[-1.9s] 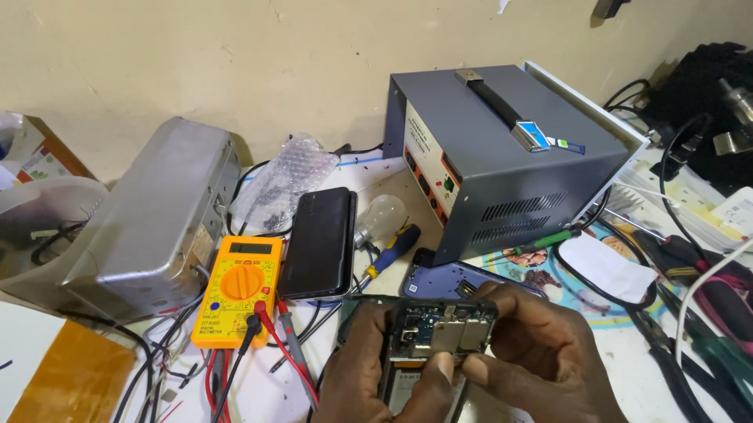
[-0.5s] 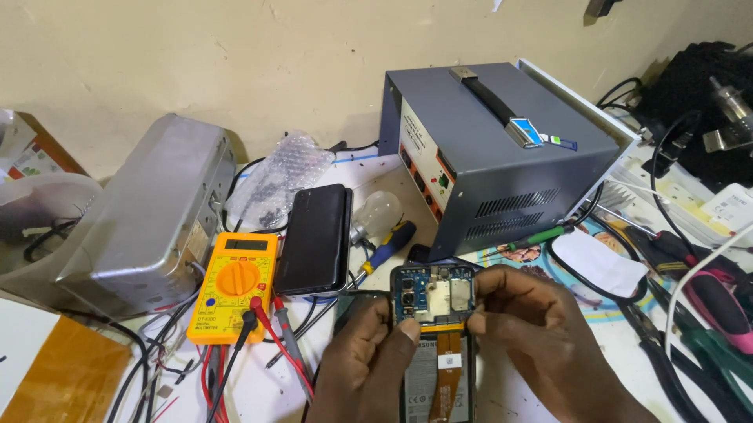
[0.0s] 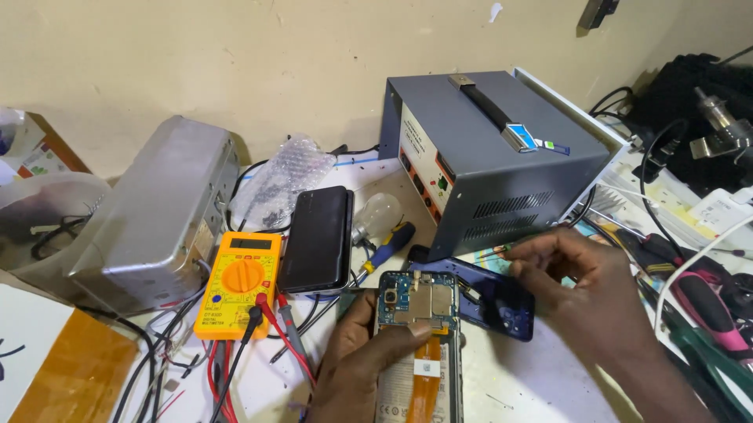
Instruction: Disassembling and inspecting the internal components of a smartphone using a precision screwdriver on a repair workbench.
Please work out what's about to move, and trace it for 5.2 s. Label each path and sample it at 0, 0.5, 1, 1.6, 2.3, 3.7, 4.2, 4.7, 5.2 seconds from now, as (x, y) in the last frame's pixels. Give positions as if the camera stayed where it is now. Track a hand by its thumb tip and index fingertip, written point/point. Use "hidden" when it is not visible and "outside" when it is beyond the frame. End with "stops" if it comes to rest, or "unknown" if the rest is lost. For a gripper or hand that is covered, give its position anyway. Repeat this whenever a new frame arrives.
opened smartphone with exposed battery: (418, 358) (521, 413) (467, 386) (427, 368) (418, 362) (433, 377) (445, 390) (422, 372) (412, 370)
black plastic motherboard cover: hidden (366, 327) (416, 280) (502, 264) (426, 306) (441, 323) (452, 346) (422, 322) (411, 322)
left hand: (470, 369)/(460, 320) (494, 417)/(508, 351) (451, 391)/(476, 328) (441, 346)/(437, 303) (417, 326)/(423, 282) (421, 321)/(427, 302) (433, 339)/(435, 301) (426, 322)/(425, 309) (437, 341)/(428, 307)
right hand: (492, 285)/(481, 275) (410, 347)/(411, 313) (418, 326)/(428, 268) (505, 282)/(506, 245) (450, 310)/(453, 289) (441, 301)/(442, 300) (416, 298)/(426, 310) (442, 298)/(446, 313) (445, 313)/(422, 306)

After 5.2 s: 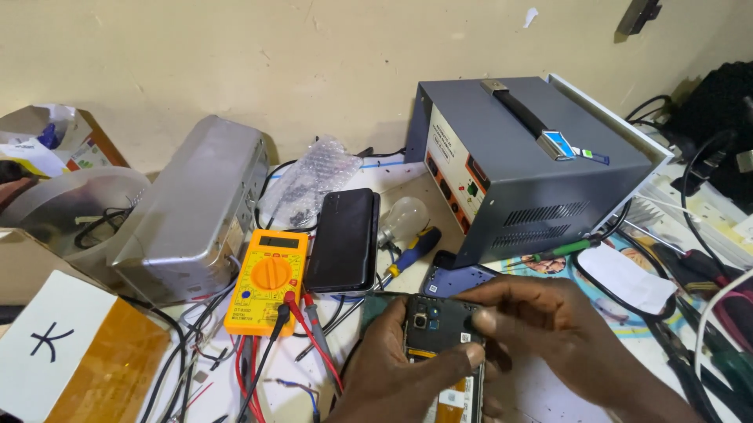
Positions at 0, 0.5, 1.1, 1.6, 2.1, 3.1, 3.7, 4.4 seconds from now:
opened smartphone with exposed battery: (445, 374) (434, 370) (427, 364) (426, 363) (416, 358) (409, 356) stops
black plastic motherboard cover: (445, 325) (429, 312) (417, 310) (417, 309) (396, 304) (386, 300) stops
green precision screwdriver: (562, 250) (566, 254) (571, 244) (569, 261) (542, 268) (541, 290) (549, 293) (553, 300)
left hand: (473, 346)/(461, 311) (460, 323)/(454, 312) (446, 342)/(468, 329) (458, 362)/(461, 330) (447, 334)/(447, 299) (442, 322)/(433, 291) (443, 321)/(434, 290) (419, 313)/(437, 291)
right hand: (479, 318)/(453, 310) (578, 265)/(564, 246) (571, 261)/(568, 238) (564, 272)/(560, 267) (538, 278)/(535, 271) (547, 282)/(550, 282) (548, 284)/(547, 286) (540, 292)/(546, 292)

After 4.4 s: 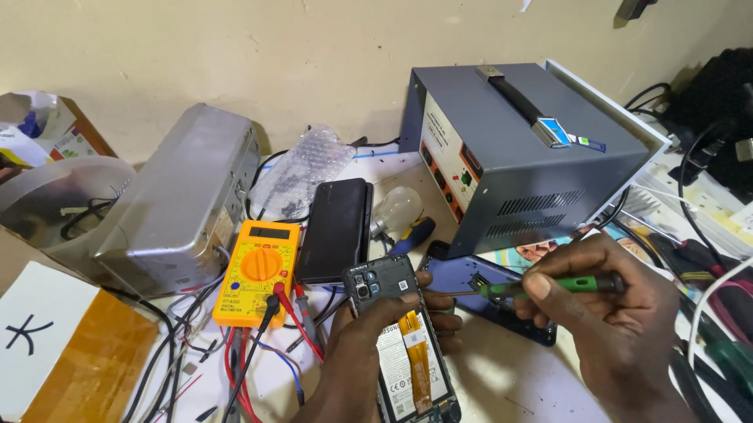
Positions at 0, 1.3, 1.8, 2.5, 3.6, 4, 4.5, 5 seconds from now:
green precision screwdriver: (547, 286) (507, 284) (476, 281) (469, 283) hidden hidden (552, 250) (536, 256)
left hand: (412, 300)/(431, 278) (410, 293)/(429, 296) (405, 287)/(422, 285) (403, 286)/(419, 281) (408, 289)/(430, 290) (408, 289)/(432, 290) (412, 287)/(429, 295) (434, 309)/(441, 304)
right hand: (534, 279)/(541, 279) (514, 291)/(499, 280) (490, 258)/(478, 245) (490, 266)/(476, 249) unknown

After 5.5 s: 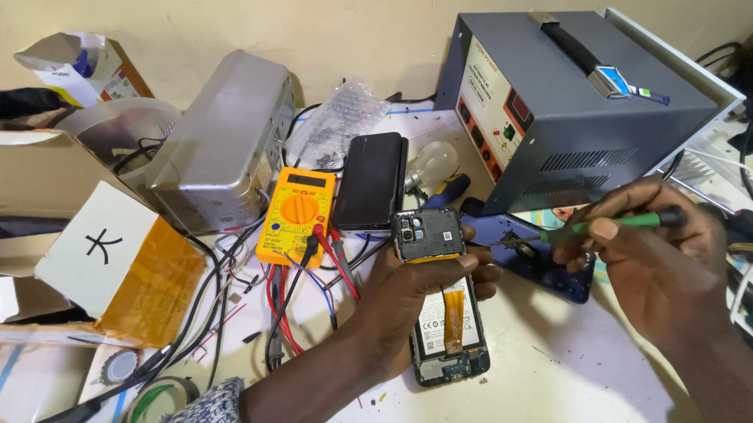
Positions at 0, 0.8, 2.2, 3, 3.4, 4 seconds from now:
opened smartphone with exposed battery: (441, 295) (439, 293) (439, 292) (458, 313) (461, 315) (470, 318)
black plastic motherboard cover: (428, 234) (420, 232) (414, 232) (466, 249) (470, 251) (476, 255)
green precision screwdriver: (606, 226) (586, 237) (579, 251) (597, 253) (588, 253) (591, 229)
left hand: (476, 267)/(476, 240) (468, 250)/(465, 229) (467, 246)/(465, 233) (493, 303)/(488, 216) (502, 295)/(505, 227) (507, 312)/(500, 223)
right hand: (599, 230)/(600, 222) (582, 238)/(588, 231) (567, 251)/(582, 244) (589, 248)/(598, 241) (579, 250)/(588, 241) (574, 242)/(590, 215)

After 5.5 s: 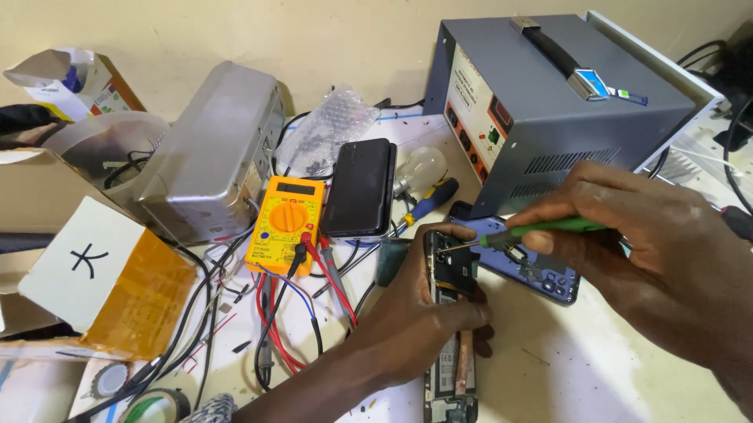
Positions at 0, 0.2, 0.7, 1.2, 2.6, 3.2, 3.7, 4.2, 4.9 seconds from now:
opened smartphone with exposed battery: (453, 329) (451, 322) (442, 314) (442, 316) (432, 305) (433, 303) (431, 304) (437, 308) (438, 313)
black plastic motherboard cover: (453, 261) (450, 258) (443, 252) (441, 253) (418, 243) (416, 243) (415, 242) (426, 245) (440, 246)
green precision screwdriver: (535, 230) (537, 239) (595, 229) (568, 231) (577, 249) (577, 253) (575, 256) (575, 239) (568, 244)
left hand: (482, 315)/(474, 245) (479, 305)/(471, 236) (466, 254)/(483, 266) (479, 273)/(480, 266) (466, 266)/(467, 239) (465, 263)/(462, 237) (466, 262)/(460, 238) (466, 263)/(468, 235) (464, 275)/(482, 288)
right hand: (531, 239)/(510, 223) (533, 252)/(517, 235) (582, 239)/(585, 227) (553, 235)/(552, 223) (575, 265)/(571, 238) (565, 267)/(571, 241) (566, 268)/(569, 246) (570, 245)/(577, 223) (564, 250)/(560, 232)

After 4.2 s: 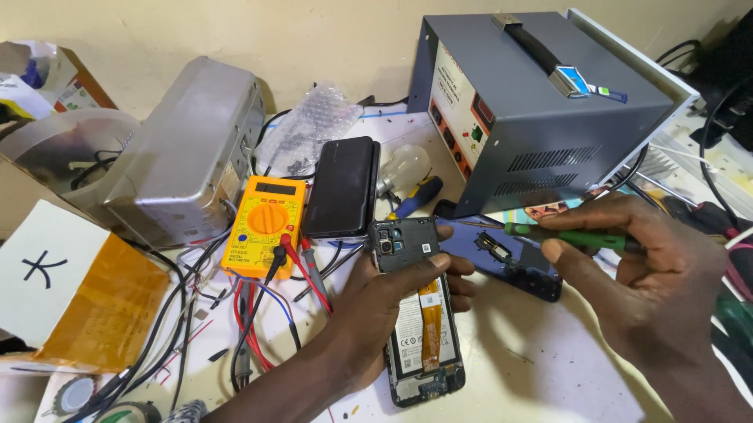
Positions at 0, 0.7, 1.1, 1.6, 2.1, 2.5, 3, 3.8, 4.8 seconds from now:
opened smartphone with exposed battery: (418, 308) (417, 313) (422, 315) (419, 316) (420, 316) (424, 316) (425, 314) (434, 321) (433, 327)
black plastic motherboard cover: (406, 243) (419, 244) (423, 247) (421, 248) (422, 250) (424, 250) (429, 246) (436, 253) (439, 264)
green precision screwdriver: (553, 235) (547, 240) (540, 235) (525, 220) (525, 221) (537, 221) (559, 195) (502, 206) (532, 191)
left hand: (445, 261)/(449, 233) (443, 274)/(462, 286) (452, 296)/(461, 285) (456, 303)/(458, 291) (456, 309)/(456, 288) (461, 311)/(461, 292) (455, 262)/(485, 278) (466, 272)/(491, 277) (475, 294)/(493, 274)
right hand: (549, 241)/(555, 219) (542, 247)/(539, 229) (540, 247)/(531, 225) (534, 223)/(542, 225) (530, 222)/(526, 214) (530, 220)/(522, 218) (568, 209)/(564, 184) (515, 223)/(503, 199) (550, 204)/(542, 229)

